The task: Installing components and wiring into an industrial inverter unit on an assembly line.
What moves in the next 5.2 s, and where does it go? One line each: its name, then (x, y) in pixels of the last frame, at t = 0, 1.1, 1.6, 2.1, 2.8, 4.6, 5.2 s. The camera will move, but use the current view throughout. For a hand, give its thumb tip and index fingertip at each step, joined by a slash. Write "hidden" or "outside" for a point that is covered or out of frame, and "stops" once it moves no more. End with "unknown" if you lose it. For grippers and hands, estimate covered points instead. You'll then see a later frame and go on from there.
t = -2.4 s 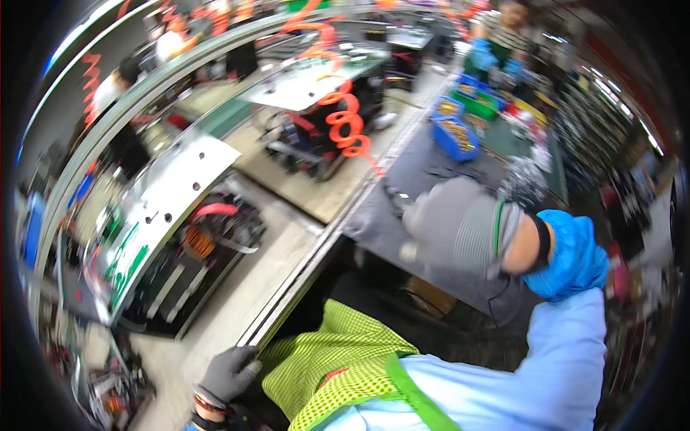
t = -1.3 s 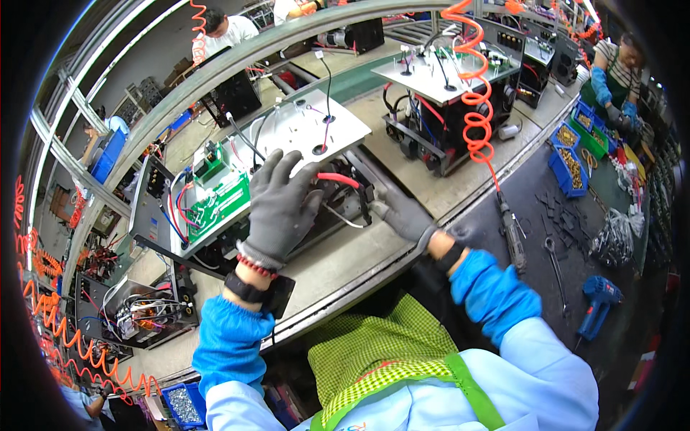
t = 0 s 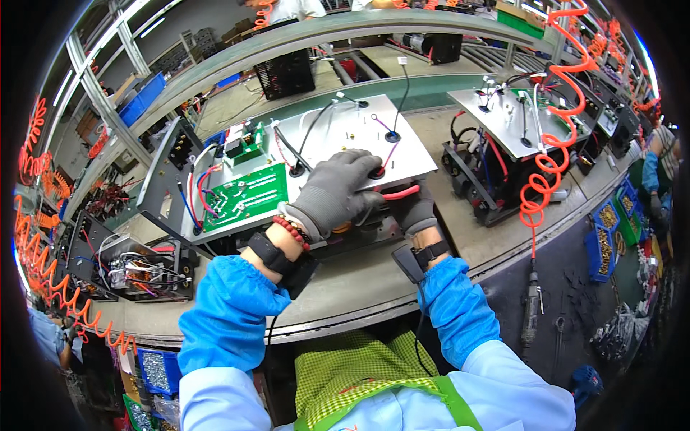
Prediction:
inverter unit with silver top plate and green circuit boards: (296, 178) (300, 185) (305, 176) (303, 170) (309, 171) (313, 177) (303, 179)
left hand: (376, 199)/(377, 161) (365, 195)/(365, 160) (367, 195)/(370, 158) (359, 196)/(362, 160) (372, 197)/(398, 150) (304, 281)/(303, 275) (294, 266)/(304, 264)
right hand: (413, 167)/(391, 159) (410, 174)/(401, 169) (435, 166)/(427, 165) (412, 180)/(403, 194) (430, 192)/(426, 178) (423, 183)/(423, 181) (445, 189)/(439, 181)

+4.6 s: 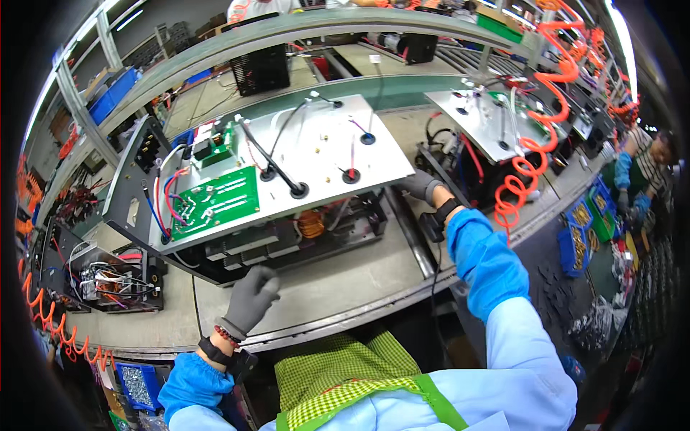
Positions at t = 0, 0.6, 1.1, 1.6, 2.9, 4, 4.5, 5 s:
inverter unit with silver top plate and green circuit boards: (275, 178) (266, 180) (288, 174) (246, 220) (302, 204) (302, 197) stops
left hand: (273, 286)/(271, 279) (261, 270)/(271, 267) (240, 215)/(247, 213) (221, 329)/(223, 322) (222, 278)/(223, 267) (337, 297)/(348, 245) (391, 172)/(391, 164) (200, 241)/(184, 197)
right hand: (386, 180)/(386, 177) (409, 184)/(402, 177) (376, 238)/(372, 221) (365, 180)/(372, 160) (393, 249)/(390, 241) (400, 226)/(397, 224) (395, 213)/(386, 204) (309, 322)/(302, 302)

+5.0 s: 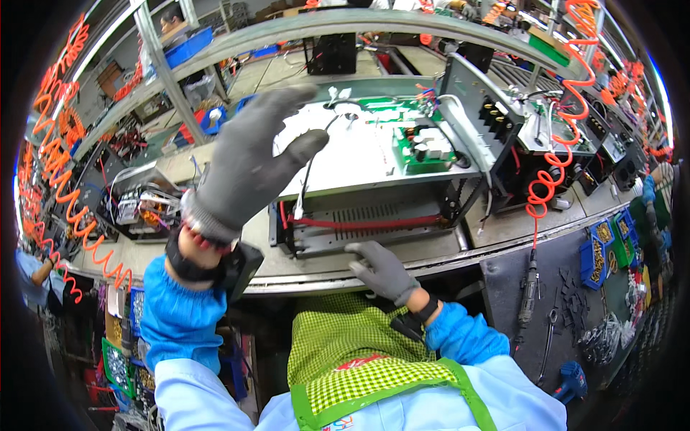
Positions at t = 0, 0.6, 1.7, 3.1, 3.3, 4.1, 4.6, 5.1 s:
left hand: (312, 134)/(312, 98) (277, 233)/(280, 231) (300, 222)/(300, 219) (146, 337)/(145, 328) (131, 352)/(131, 348) (130, 353)/(129, 353) (124, 374)/(126, 374) (119, 337)/(117, 333)
right hand: (353, 267)/(350, 248) (297, 258)/(293, 270) (293, 249)/(301, 238) (318, 253)/(318, 234) (315, 252)/(314, 234) (319, 252)/(316, 237) (320, 250)/(317, 235) (323, 255)/(320, 239)

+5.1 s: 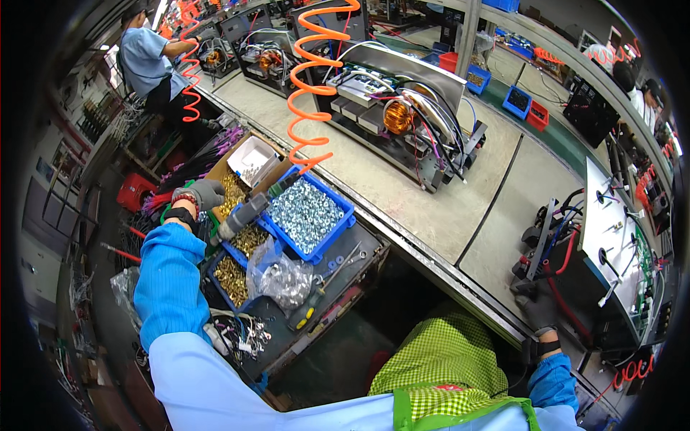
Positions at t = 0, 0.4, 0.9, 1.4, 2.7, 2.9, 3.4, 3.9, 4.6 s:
left hand: (221, 200)/(220, 192) (231, 211)/(233, 203) (234, 194)/(232, 191) (236, 202)/(232, 194) (541, 310)/(545, 295) (545, 321)/(551, 306) (532, 300)/(535, 291) (548, 266)/(536, 270) (547, 259)/(534, 266)
right hand: (520, 301)/(526, 285) (521, 301)/(530, 279) (522, 302)/(529, 284) (521, 303)/(530, 282) (538, 336)/(546, 324) (543, 332)/(553, 320) (536, 323)/(542, 314) (520, 280)/(521, 278) (518, 276)/(519, 270)

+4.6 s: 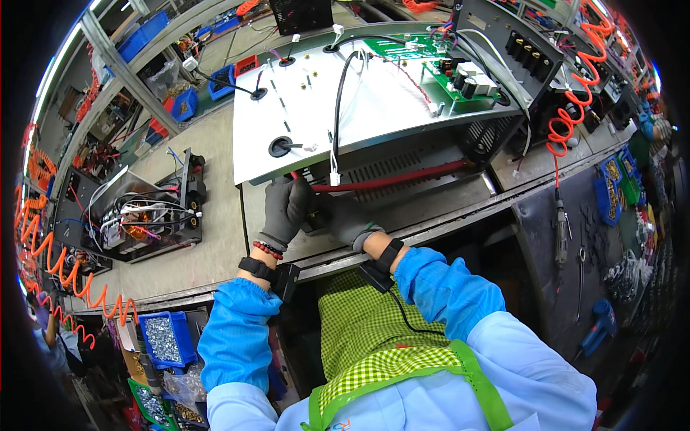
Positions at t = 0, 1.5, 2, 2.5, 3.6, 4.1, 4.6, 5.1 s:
left hand: (301, 184)/(307, 198) (305, 183)/(307, 191) (306, 186)/(307, 195) (308, 187)/(310, 195) (307, 185)/(308, 195) (308, 184)/(311, 195) (309, 186)/(309, 195) (285, 184)/(290, 193)
right hand: (314, 215)/(315, 207) (321, 214)/(321, 207) (312, 223)/(311, 210) (313, 216)/(312, 207) (305, 224)/(308, 214) (316, 222)/(316, 212) (311, 223)/(309, 211) (295, 199)/(290, 207)

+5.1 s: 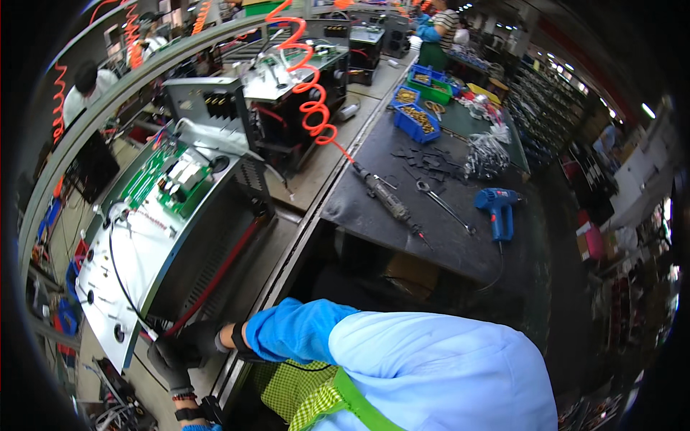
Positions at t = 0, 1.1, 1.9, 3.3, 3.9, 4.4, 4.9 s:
steel combination wrench: (445, 207) (443, 202) (226, 356) (178, 385) (193, 380) (182, 380) (230, 386)
left hand: (158, 340)/(169, 342) (155, 334)/(164, 334) (172, 336)/(178, 342) (170, 327)/(166, 318) (198, 317)/(192, 309) (202, 329)/(196, 322) (169, 338)/(172, 342)
right hand: (172, 346)/(175, 353) (452, 214)/(451, 208) (248, 366)/(240, 361) (193, 417)/(192, 412) (219, 423)/(217, 418) (211, 427)/(203, 418) (235, 397)/(224, 392)

